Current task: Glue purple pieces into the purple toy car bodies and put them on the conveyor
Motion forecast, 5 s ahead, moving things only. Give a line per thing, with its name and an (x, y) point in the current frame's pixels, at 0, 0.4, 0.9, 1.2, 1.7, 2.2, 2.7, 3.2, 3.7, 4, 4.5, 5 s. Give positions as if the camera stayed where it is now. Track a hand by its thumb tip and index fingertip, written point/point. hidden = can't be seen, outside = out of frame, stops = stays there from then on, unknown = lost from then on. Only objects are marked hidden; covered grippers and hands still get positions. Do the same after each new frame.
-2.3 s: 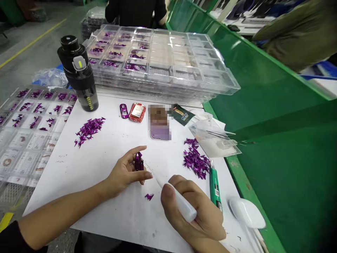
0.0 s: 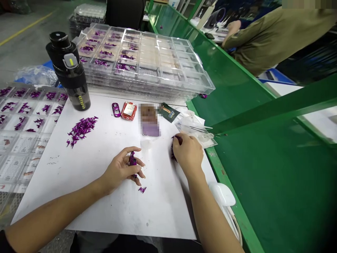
white glue bottle: (148, 145) (148, 145) (148, 145) (148, 145) (148, 145) (148, 145) (148, 145) (175, 150) (171, 192) (169, 192) (170, 192) (161, 144)
purple toy car body: (133, 164) (133, 164) (130, 159) (131, 160) (129, 161) (130, 161) (131, 159) (131, 162) (129, 156) stops
small purple piece: hidden (180, 141) (141, 154) (135, 155) hidden hidden hidden hidden hidden hidden hidden hidden
left hand: (144, 166)/(141, 151) (145, 166)/(139, 150) (129, 147)/(132, 141) (130, 150)/(135, 148) (132, 149)/(134, 150) (133, 153)/(136, 153) (130, 154)/(131, 141) (138, 160)/(138, 145) (142, 166)/(135, 144) (142, 165)/(136, 144) (141, 165)/(136, 144) (137, 158)/(133, 143)
right hand: (176, 138)/(175, 135) (181, 142)/(182, 139) (146, 159)/(141, 153) (140, 162)/(135, 155) (137, 162)/(131, 154) (126, 161)/(129, 161) (131, 161)/(135, 152) (178, 143)/(170, 144) (153, 175)/(165, 196) (151, 175)/(160, 195) (151, 177)/(160, 194) (158, 145)/(161, 139)

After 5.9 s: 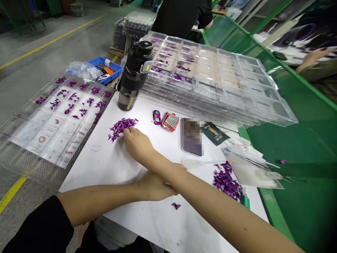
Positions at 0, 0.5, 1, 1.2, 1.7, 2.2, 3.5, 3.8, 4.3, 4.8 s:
purple toy car body: (185, 180) (187, 184) (204, 192) (205, 198) (192, 180) (193, 181) (192, 186) (198, 197) (195, 193) (191, 187)
small purple piece: hidden hidden (225, 206) (201, 197) (202, 191) hidden hidden hidden hidden hidden
left hand: (182, 190)/(188, 169) (191, 193)/(189, 173) (203, 198)/(197, 177) (204, 200)/(198, 181) (194, 190)/(184, 168) (192, 189)/(190, 172) (192, 195)/(187, 178) (184, 200)/(192, 191) (178, 193)/(189, 186) (178, 185)/(184, 178)

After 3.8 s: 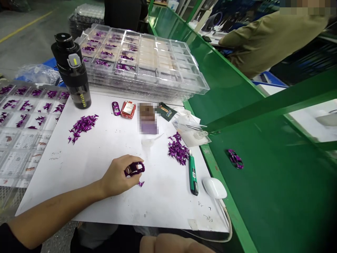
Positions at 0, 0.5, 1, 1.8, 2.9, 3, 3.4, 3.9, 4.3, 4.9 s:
purple toy car body: (135, 169) (133, 166) (130, 162) (130, 155) (131, 156) (131, 156) (137, 161) (150, 178) (264, 174) outside
purple toy car body: (235, 158) (235, 158) (235, 158) (235, 158) (235, 158) (235, 158) (235, 158) (235, 158) (235, 158) outside
left hand: (138, 175)/(143, 165) (135, 170)/(140, 162) (133, 164)/(136, 156) (130, 161)/(135, 142) (132, 162)/(140, 146) (134, 162)/(141, 147) (134, 163)/(147, 149) (138, 178)/(161, 193) (143, 183)/(168, 181) (144, 180)/(160, 180)

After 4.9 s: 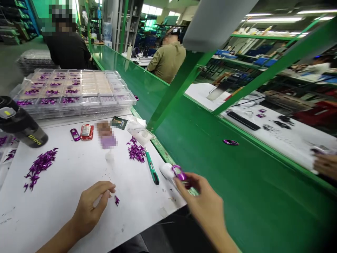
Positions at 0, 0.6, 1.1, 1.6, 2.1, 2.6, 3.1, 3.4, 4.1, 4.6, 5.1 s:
white glue bottle: (110, 157) (110, 157) (123, 178) (121, 186) (119, 185) (111, 169) (105, 158) stops
purple toy car body: (180, 174) (91, 179) (91, 175) (92, 173) (92, 173) (92, 174) (95, 178) (95, 178) (95, 178) (94, 175) (91, 176)
small purple piece: hidden hidden hidden hidden hidden hidden hidden hidden (123, 149) (91, 167) hidden
left hand: (105, 193)/(116, 187) (91, 169)/(92, 160) (96, 174)/(94, 160) (97, 174)/(95, 160) (97, 173)/(95, 160) (97, 175)/(95, 160) (99, 175)/(98, 164) (100, 174)/(99, 163) (99, 174)/(97, 163) (87, 166)/(91, 158) (88, 166)/(93, 165)
right hand: (174, 179)/(180, 175) (104, 158)/(110, 148) (106, 168)/(116, 177) (106, 177)/(112, 190) (104, 176)/(111, 190) unknown

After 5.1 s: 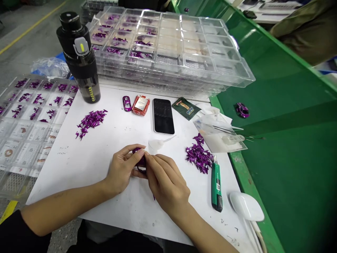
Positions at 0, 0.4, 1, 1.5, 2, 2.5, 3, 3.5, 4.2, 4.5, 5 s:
left hand: (144, 148)/(145, 148) (140, 146)/(141, 147) (146, 153)/(149, 153) (144, 149)/(146, 151) (139, 148)/(146, 150) (147, 153)/(148, 153) (145, 153)/(148, 153) (141, 149)/(145, 150) (144, 154)/(146, 150) (145, 154)/(148, 154) (142, 152)/(147, 151)
right hand: (149, 164)/(145, 152) (138, 163)/(140, 151) (137, 159)/(142, 165) (137, 159)/(140, 158) (136, 160)/(142, 154) (138, 161)/(142, 159) (136, 162)/(141, 159) (142, 162)/(140, 155) (141, 164)/(140, 157) (137, 161)/(141, 163) (133, 160)/(140, 162)

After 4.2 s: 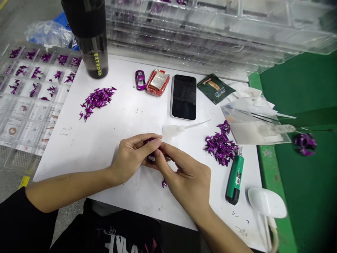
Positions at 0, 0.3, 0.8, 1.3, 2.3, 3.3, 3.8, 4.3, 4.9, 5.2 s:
white glue bottle: (172, 131) (172, 131) (172, 131) (172, 131) (231, 209) (218, 202) (181, 128) (183, 128) (186, 129) (187, 129)
purple toy car body: (152, 153) (156, 151) (153, 149) (154, 146) (155, 143) (155, 142) (155, 149) (155, 152) (156, 154) (164, 160)
small purple piece: hidden hidden hidden hidden hidden hidden hidden hidden (171, 112) (200, 164)
left hand: (161, 140)/(163, 137) (162, 142)/(166, 141) (157, 139)/(164, 137) (157, 141)/(161, 126) (174, 157)/(166, 130) (174, 156)/(166, 132) (166, 154)/(165, 141) (164, 161)/(162, 152) (160, 154)/(176, 140) (164, 161)/(186, 142)
right hand: (155, 152)/(154, 144) (149, 148)/(155, 150) (145, 147)/(153, 149) (173, 139)/(183, 125) (195, 185)/(212, 209) (188, 182)/(201, 200) (177, 132)/(194, 126) (108, 99)/(109, 99) (161, 122)/(167, 111) (195, 174)/(200, 163)

